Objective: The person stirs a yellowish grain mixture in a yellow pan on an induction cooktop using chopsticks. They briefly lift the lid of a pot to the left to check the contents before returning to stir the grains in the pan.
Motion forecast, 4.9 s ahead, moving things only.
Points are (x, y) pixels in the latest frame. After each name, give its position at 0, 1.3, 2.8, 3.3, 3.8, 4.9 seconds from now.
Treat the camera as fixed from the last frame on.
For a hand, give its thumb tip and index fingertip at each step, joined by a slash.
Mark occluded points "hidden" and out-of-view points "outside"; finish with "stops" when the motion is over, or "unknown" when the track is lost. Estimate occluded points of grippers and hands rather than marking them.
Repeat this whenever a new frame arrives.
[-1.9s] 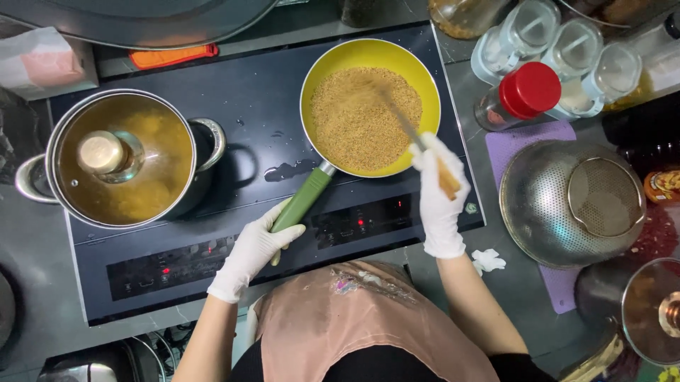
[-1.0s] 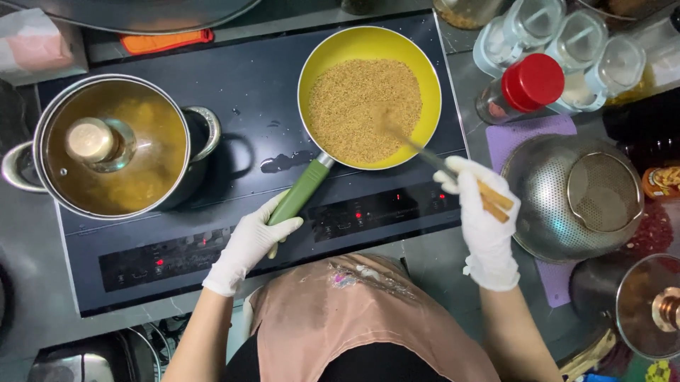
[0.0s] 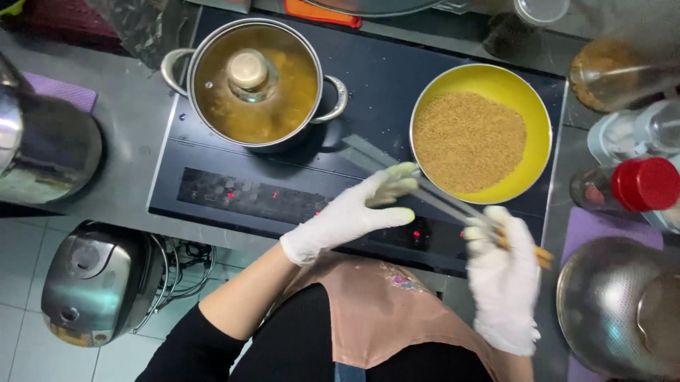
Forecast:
long metal chopsticks with wooden handles: (446, 202) (480, 158) (314, 90) (266, 110) (252, 111) (259, 111)
glass pot lid with gold knob: (254, 80) (246, 52) (154, 68) (155, 66) (154, 64) (149, 68)
left hand: (410, 216)/(416, 166) (219, 48)/(219, 55) (70, 53)/(99, 45) (76, 52)/(98, 42) (75, 53)/(99, 42) (70, 60)/(94, 49)
right hand: (510, 220)/(495, 212) (550, 185)/(534, 172) (322, 77)/(316, 73) (268, 111)/(261, 100) (248, 112)/(241, 102) (258, 109)/(255, 96)

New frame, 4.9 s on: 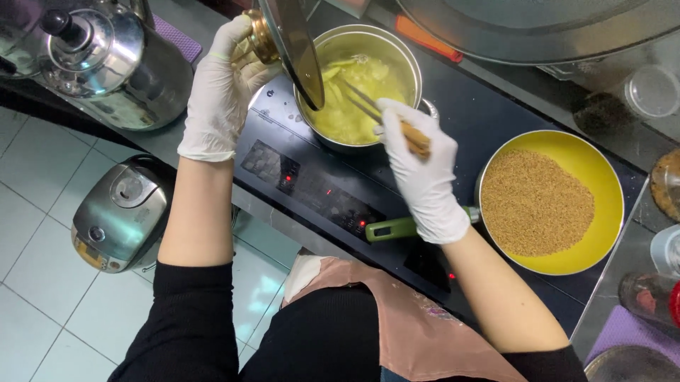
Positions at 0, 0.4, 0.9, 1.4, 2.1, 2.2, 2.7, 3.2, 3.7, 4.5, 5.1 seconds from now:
long metal chopsticks with wooden handles: (384, 117) (390, 106) (375, 103) (375, 104) (412, 113) (404, 118) (390, 115) (385, 112) (386, 112) (393, 110) (459, 168)
glass pot lid with gold knob: (291, 47) (293, 33) (294, 31) (288, 29) (291, 31) (291, 32) (286, 29) (275, 34) (270, 36) (273, 38) (315, 30)
left hand: (246, 22)/(258, 17) (250, 15)/(260, 15) (250, 18)/(258, 14) (246, 18)/(255, 18) (249, 23)/(259, 23) (248, 26)/(260, 23) (244, 22)/(251, 22) (236, 26)/(243, 28) (230, 29)/(239, 26) (233, 29)/(241, 30) (270, 23)/(279, 18)
right hand: (387, 115)/(384, 102) (394, 110)/(391, 94) (374, 111)/(369, 98) (368, 110)/(363, 97) (413, 116)/(415, 98) (407, 121)/(406, 106) (397, 120)/(396, 105) (390, 111)/(388, 99) (400, 113)/(395, 105) (406, 103)/(401, 98) (479, 175)/(468, 162)

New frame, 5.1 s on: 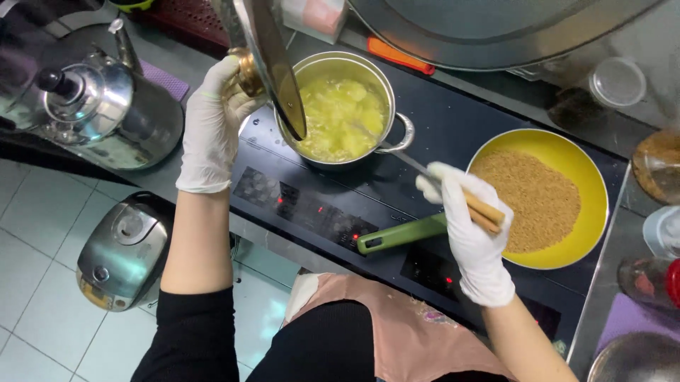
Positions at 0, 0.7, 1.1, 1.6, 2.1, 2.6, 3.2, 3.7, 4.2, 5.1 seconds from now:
long metal chopsticks with wooden handles: (427, 173) (541, 214) (546, 224) (573, 280) outside outside outside outside outside outside
glass pot lid with gold knob: (271, 66) (341, 104) (344, 106) (406, 129) stops
left hand: (238, 61)/(248, 55) (355, 97)/(336, 72) (353, 106)/(336, 78) (474, 170)/(494, 157) outside outside outside outside outside (631, 354)/(586, 362)
right hand: (446, 178)/(436, 167) (596, 256)/(578, 239) (607, 276)/(590, 255) outside/(622, 361) outside outside outside outside outside outside

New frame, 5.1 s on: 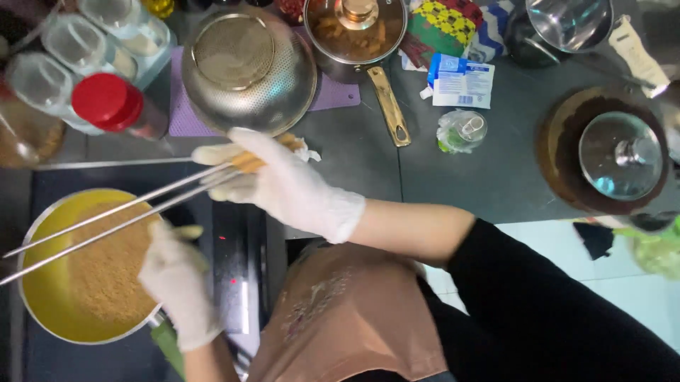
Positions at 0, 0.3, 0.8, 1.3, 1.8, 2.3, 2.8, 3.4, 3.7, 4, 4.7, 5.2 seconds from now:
long metal chopsticks with wooden handles: (149, 205) (74, 230) (106, 222) (88, 255) (91, 321) (112, 312) (137, 284) (129, 271) (107, 233) (91, 260) (103, 250) (117, 296)
left hand: (155, 229)/(197, 233) (90, 366)/(118, 340) outside outside (175, 375)/(155, 377) (184, 373)/(158, 379) (191, 369)/(162, 375) stops
right hand: (235, 133)/(202, 154) (84, 200)/(70, 211) (116, 226)/(87, 224) (100, 250)/(85, 252) (107, 321)/(86, 325) (129, 306)/(108, 309) (144, 284)/(124, 284) (112, 263)/(118, 269) (82, 232)/(96, 231) (78, 253)/(84, 256) (111, 243)/(93, 245) (132, 295)/(116, 296)

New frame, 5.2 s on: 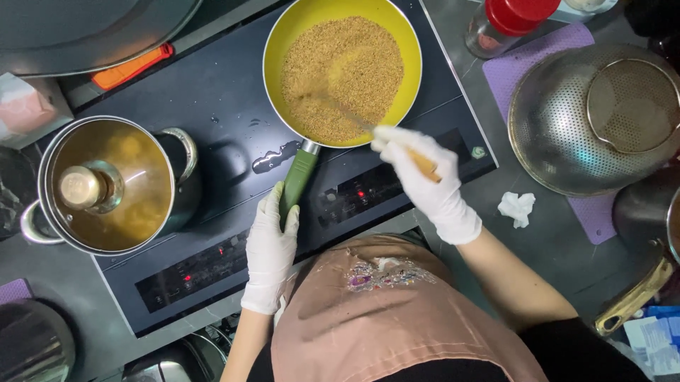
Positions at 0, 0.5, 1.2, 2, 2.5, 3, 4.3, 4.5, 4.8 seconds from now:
long metal chopsticks with wooden handles: (377, 135) (350, 130) (358, 121) (414, 107) (398, 143) (406, 154) (365, 153) (401, 107) (354, 131)
right hand: (381, 148)/(378, 135) (355, 148)/(351, 134) (369, 133)/(364, 116) (429, 124)/(422, 106) (419, 150)/(408, 137) (419, 153)/(408, 146) (372, 166)/(366, 153) (415, 126)/(409, 107) (364, 146)/(356, 129)

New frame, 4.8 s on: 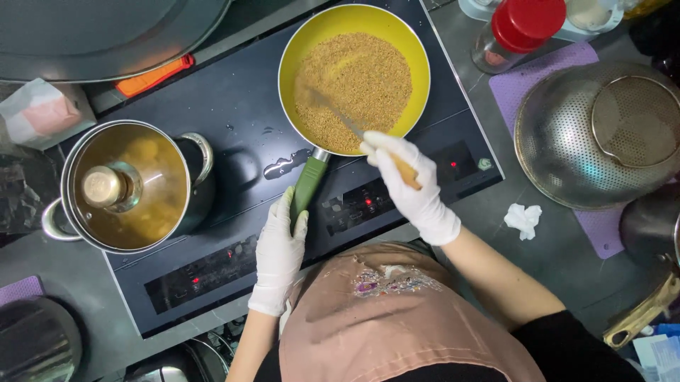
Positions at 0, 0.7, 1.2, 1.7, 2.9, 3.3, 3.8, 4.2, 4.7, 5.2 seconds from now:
long metal chopsticks with wooden handles: (364, 138) (365, 109) (423, 111) (401, 137) (437, 132) (443, 144) (427, 126) (409, 130) (423, 111) (365, 140)
right hand: (374, 153)/(367, 137) (373, 128)/(368, 108) (430, 130)/(431, 109) (416, 154)/(408, 136) (465, 142)/(453, 129) (448, 138)/(439, 134) (436, 119)/(426, 115) (411, 133)/(411, 117) (436, 116)/(430, 101) (375, 152)/(369, 140)

